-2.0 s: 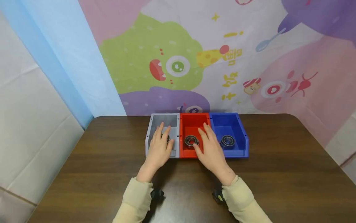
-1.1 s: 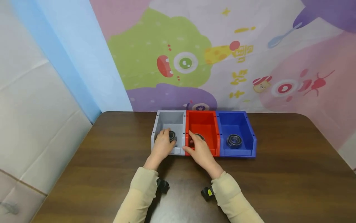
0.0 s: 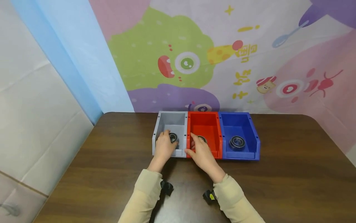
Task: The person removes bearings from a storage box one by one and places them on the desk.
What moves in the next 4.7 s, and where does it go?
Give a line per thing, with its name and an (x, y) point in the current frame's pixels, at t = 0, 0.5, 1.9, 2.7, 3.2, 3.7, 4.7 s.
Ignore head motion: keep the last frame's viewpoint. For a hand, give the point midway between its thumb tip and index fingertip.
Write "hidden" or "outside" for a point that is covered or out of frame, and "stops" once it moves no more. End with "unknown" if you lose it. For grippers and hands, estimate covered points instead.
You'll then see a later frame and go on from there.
black and silver ring bearing: (172, 138) (172, 138) (172, 139) (168, 143) (166, 148) (165, 154) (164, 163)
left hand: (172, 135) (171, 135) (174, 135) (171, 140) (170, 145) (169, 151) (167, 160)

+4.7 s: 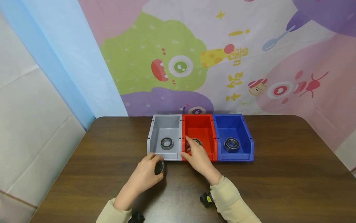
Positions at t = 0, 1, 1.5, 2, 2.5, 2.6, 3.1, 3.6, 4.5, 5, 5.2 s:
black and silver ring bearing: (159, 167) (159, 176) (159, 176) (160, 175) (160, 175) (160, 175) (160, 172) stops
left hand: (162, 164) (161, 173) (160, 173) (161, 171) (162, 171) (162, 172) (165, 169) (169, 153) (169, 140) stops

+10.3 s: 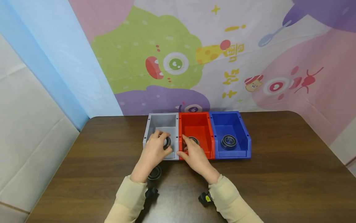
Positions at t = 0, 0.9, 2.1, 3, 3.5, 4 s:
black and silver ring bearing: (166, 143) (169, 151) (177, 169) (178, 175) (179, 175) (172, 178)
left hand: (168, 140) (172, 150) (177, 170) (176, 174) (177, 173) (178, 167)

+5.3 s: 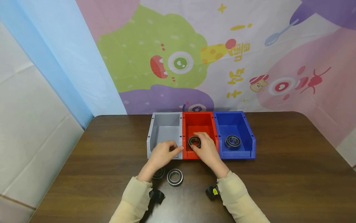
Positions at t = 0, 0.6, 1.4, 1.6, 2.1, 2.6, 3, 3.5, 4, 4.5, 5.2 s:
right hand: (190, 138) (190, 138) (191, 142) (192, 140) (192, 140) (193, 138) (192, 137) (191, 136) (191, 137) (190, 139) (191, 146)

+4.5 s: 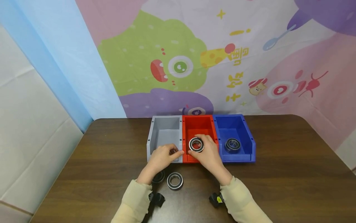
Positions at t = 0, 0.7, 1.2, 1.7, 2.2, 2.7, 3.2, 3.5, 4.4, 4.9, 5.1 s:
black and silver ring bearing: (196, 145) (197, 150) (197, 155) (194, 164) (192, 173) (190, 178) (190, 179) (190, 179) (190, 179) stops
right hand: (190, 142) (191, 149) (191, 154) (189, 163) (188, 173) (186, 177) (186, 178) (186, 178) (186, 178) (185, 160) (192, 149)

